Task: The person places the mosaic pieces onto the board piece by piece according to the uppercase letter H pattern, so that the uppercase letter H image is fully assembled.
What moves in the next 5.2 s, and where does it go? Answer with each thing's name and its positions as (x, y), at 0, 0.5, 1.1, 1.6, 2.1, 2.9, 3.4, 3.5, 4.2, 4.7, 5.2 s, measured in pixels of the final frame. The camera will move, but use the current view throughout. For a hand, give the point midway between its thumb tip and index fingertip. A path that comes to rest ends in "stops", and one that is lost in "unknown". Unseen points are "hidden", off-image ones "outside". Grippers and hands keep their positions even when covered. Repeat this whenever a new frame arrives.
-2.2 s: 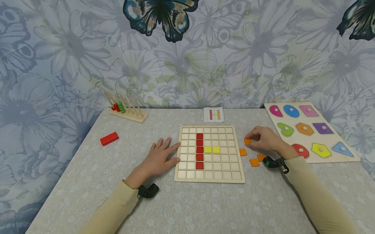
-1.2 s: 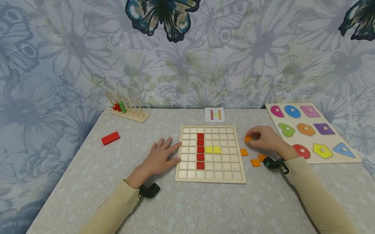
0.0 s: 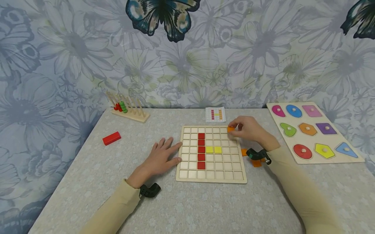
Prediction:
orange square tile: (231, 129) (229, 130) (226, 132) (225, 133) stops
right hand: (225, 130) (223, 131) (220, 133) (219, 135) (218, 136) (226, 137) (249, 153) (252, 156) (258, 159) stops

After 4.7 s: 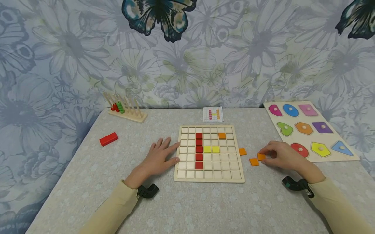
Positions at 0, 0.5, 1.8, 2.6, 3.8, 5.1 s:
orange square tile: (261, 157) (260, 156) (233, 138) (226, 140) (223, 142) (223, 142)
right hand: (256, 159) (254, 157) (227, 139) (220, 141) (217, 142) (242, 156)

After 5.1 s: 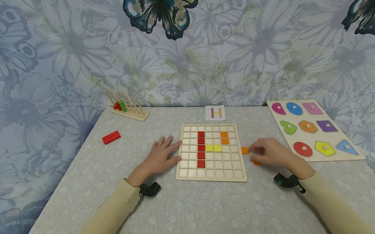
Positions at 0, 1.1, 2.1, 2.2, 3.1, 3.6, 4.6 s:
orange square tile: (257, 162) (257, 161) (257, 160) (257, 160) (247, 151) (237, 148) (227, 146)
right hand: (245, 155) (251, 163) (251, 162) (251, 162) (241, 153) (231, 149) (220, 148)

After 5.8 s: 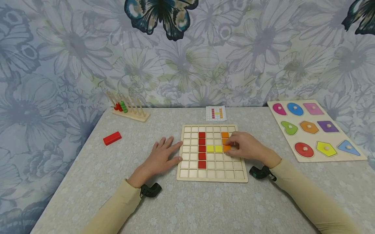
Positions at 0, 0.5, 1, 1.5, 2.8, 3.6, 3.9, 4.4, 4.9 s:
right hand: (221, 150) (221, 150) (222, 149) (223, 148) (240, 151) (240, 152) (240, 152) (242, 151) (243, 150)

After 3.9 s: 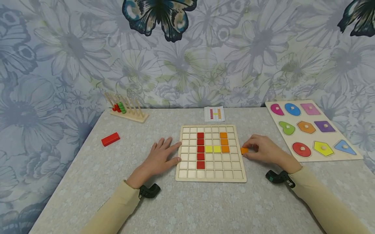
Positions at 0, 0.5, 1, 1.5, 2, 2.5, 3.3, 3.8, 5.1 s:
orange square tile: (244, 151) (246, 149) (247, 149) (246, 150) (237, 151) (232, 153) (230, 156) (229, 157) (230, 160)
right hand: (239, 152) (241, 151) (241, 151) (238, 151) (228, 152) (224, 155) (221, 157) stops

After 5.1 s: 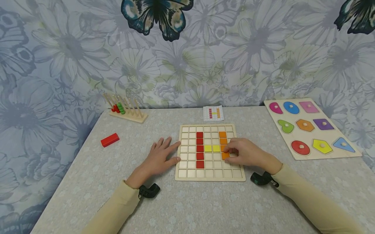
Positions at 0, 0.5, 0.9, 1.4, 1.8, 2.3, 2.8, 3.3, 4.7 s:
wooden grid mosaic board: (209, 151) (209, 151) (209, 151) (209, 151) (209, 151) (204, 149) (203, 149) (197, 148) (193, 149)
right hand: (220, 157) (221, 155) (236, 147) (245, 148) (235, 148) (231, 148) (228, 146) (221, 145) (219, 147)

